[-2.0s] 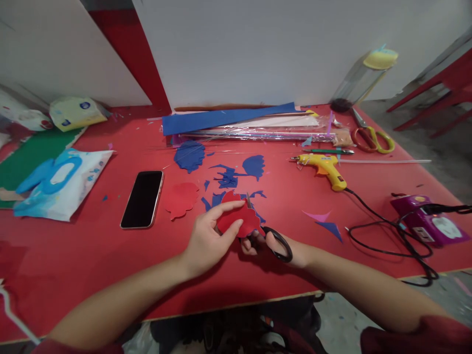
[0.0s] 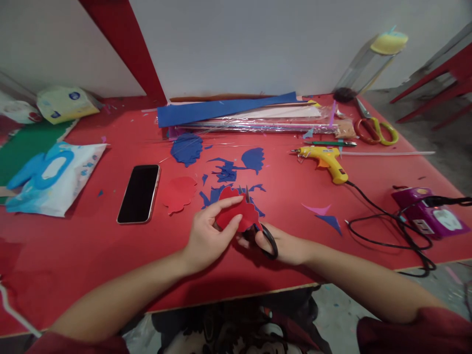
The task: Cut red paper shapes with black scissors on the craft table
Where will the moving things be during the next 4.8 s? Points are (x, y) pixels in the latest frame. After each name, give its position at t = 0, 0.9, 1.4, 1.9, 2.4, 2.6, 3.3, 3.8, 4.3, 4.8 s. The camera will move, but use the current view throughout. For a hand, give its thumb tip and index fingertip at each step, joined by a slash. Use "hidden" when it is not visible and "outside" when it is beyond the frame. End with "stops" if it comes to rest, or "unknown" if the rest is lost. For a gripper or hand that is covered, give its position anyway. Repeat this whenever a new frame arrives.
black-handled scissors: (257, 229) (260, 230) (260, 232) (260, 233) (262, 232) (265, 233) (266, 231) stops
right hand: (259, 235)/(246, 245) (247, 242)/(243, 248) (246, 240)/(235, 246) (249, 241)/(246, 251) (253, 241)/(250, 252) (257, 244)/(251, 253) (255, 249)/(252, 253) (254, 246)/(253, 252) (252, 241)/(255, 250) (254, 235)/(251, 250)

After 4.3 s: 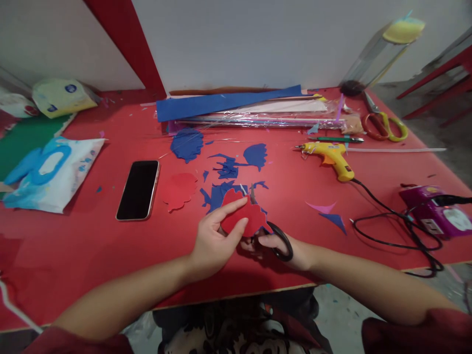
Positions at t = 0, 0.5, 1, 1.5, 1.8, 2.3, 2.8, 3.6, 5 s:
red leaf-shaped paper template: (243, 215) (244, 215) (241, 212) (240, 211) (240, 211) (240, 211) (240, 212) (241, 212) (238, 208)
left hand: (243, 218)/(249, 201) (243, 218)/(249, 202) (239, 215)/(245, 198) (238, 213)/(244, 196) (239, 213)/(244, 197) (240, 213)/(244, 197) (239, 215)/(246, 197) (239, 214)/(246, 196) (237, 211)/(241, 194)
right hand: (254, 241)/(257, 250) (257, 234)/(253, 250) (254, 244)/(252, 251) (251, 238)/(256, 245) (251, 236)/(255, 243) (249, 234)/(260, 245) (248, 234)/(261, 245) (248, 233)/(259, 248) (257, 231)/(252, 244)

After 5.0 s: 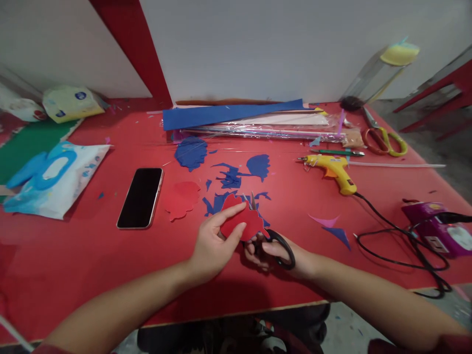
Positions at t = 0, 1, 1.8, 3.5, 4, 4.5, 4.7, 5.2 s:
red leaf-shaped paper template: (242, 220) (231, 213) (229, 206) (210, 210) (211, 212) (209, 211) (212, 211) (223, 211)
black-handled scissors: (264, 236) (260, 197) (257, 193) stops
square blue paper sheet: (219, 203) (219, 203) (219, 203) (231, 223) (236, 188) (233, 196) (235, 186) (233, 204)
blue leaf-shaped paper cutout: hidden hidden (248, 203) (278, 173) stops
left hand: (241, 223)/(246, 206) (229, 217)/(236, 214) (221, 208)/(213, 218) (202, 201)/(206, 208) (201, 205)/(205, 207) (199, 208)/(202, 209) (200, 210)/(205, 210) (209, 210)/(218, 212)
right hand: (263, 247)/(256, 259) (255, 214)/(258, 202) (250, 214)/(259, 203) (242, 218)/(240, 206) (255, 211)/(256, 187) (257, 207)/(247, 193) (260, 202)/(254, 181) (256, 208)/(246, 195)

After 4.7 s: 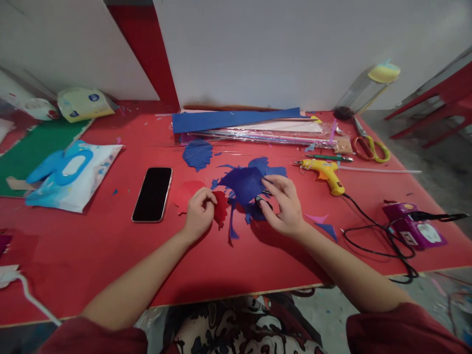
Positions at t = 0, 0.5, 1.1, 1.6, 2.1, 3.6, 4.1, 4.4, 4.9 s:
red leaf-shaped paper template: (219, 206) (229, 207) (238, 214) (243, 215) (245, 213) (241, 214) (242, 218) (245, 213) (244, 205)
square blue paper sheet: (243, 185) (240, 200) (241, 207) (242, 211) (242, 211) (242, 213) (241, 217) (242, 213) (244, 206)
left hand: (208, 206)/(213, 206) (216, 206)/(224, 208) (227, 208)/(236, 209) (228, 211)/(239, 204) (238, 206)/(238, 213) (238, 211)/(241, 209) (238, 214)/(235, 202) (242, 213)/(238, 207) (234, 213)/(224, 189)
right hand: (262, 199)/(258, 181) (258, 205)/(250, 193) (255, 209)/(250, 202) (254, 207)/(256, 212) (256, 204)/(259, 210) (258, 202)/(262, 194) (255, 210)/(252, 208) (259, 206)/(249, 212) (259, 204)/(247, 203)

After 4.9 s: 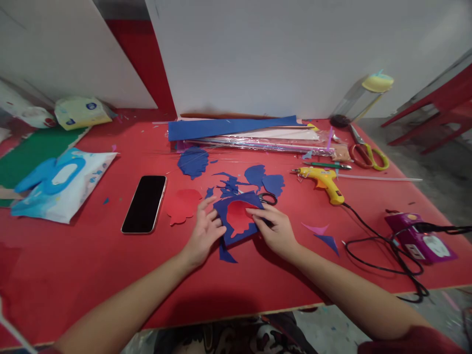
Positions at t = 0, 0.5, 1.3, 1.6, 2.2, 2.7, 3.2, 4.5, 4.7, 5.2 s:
red leaf-shaped paper template: (240, 216) (234, 222) (233, 222) (227, 215) (222, 212) (216, 208) (217, 207) (215, 193) stops
black-handled scissors: (260, 197) (260, 197) (260, 197) (252, 202) (255, 205) (255, 204) (259, 205) (248, 222) stops
square blue paper sheet: (239, 218) (233, 223) (231, 222) (227, 218) (221, 214) (217, 209) (217, 208) (219, 196) stops
left hand: (228, 226)/(219, 199) (235, 235)/(238, 224) (228, 228)/(237, 219) (220, 223)/(230, 212) (216, 218)/(225, 208) (214, 213)/(219, 201) (214, 213)/(220, 201) (202, 199)/(224, 186) stops
right hand: (256, 215)/(242, 214) (252, 222)/(238, 219) (246, 228)/(236, 219) (257, 212)/(249, 207) (260, 211)/(258, 205) (264, 212)/(262, 212) (264, 209)/(267, 207) (254, 232)/(257, 227) stops

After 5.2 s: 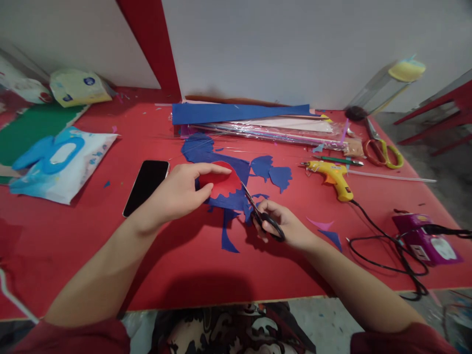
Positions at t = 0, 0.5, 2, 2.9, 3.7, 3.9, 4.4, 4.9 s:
red leaf-shaped paper template: (222, 181) (224, 182) (225, 185) (228, 187) stops
square blue paper sheet: (226, 184) (229, 185) (230, 187) (232, 188) stops
left hand: (208, 187)/(231, 174) (210, 187)/(232, 176) (211, 189)/(233, 176) (215, 190)/(237, 179) (217, 193)/(238, 181) stops
right hand: (263, 225)/(263, 220) (272, 229)/(263, 221) (271, 229)/(263, 223) (272, 226)/(263, 222) (275, 223)/(262, 222) stops

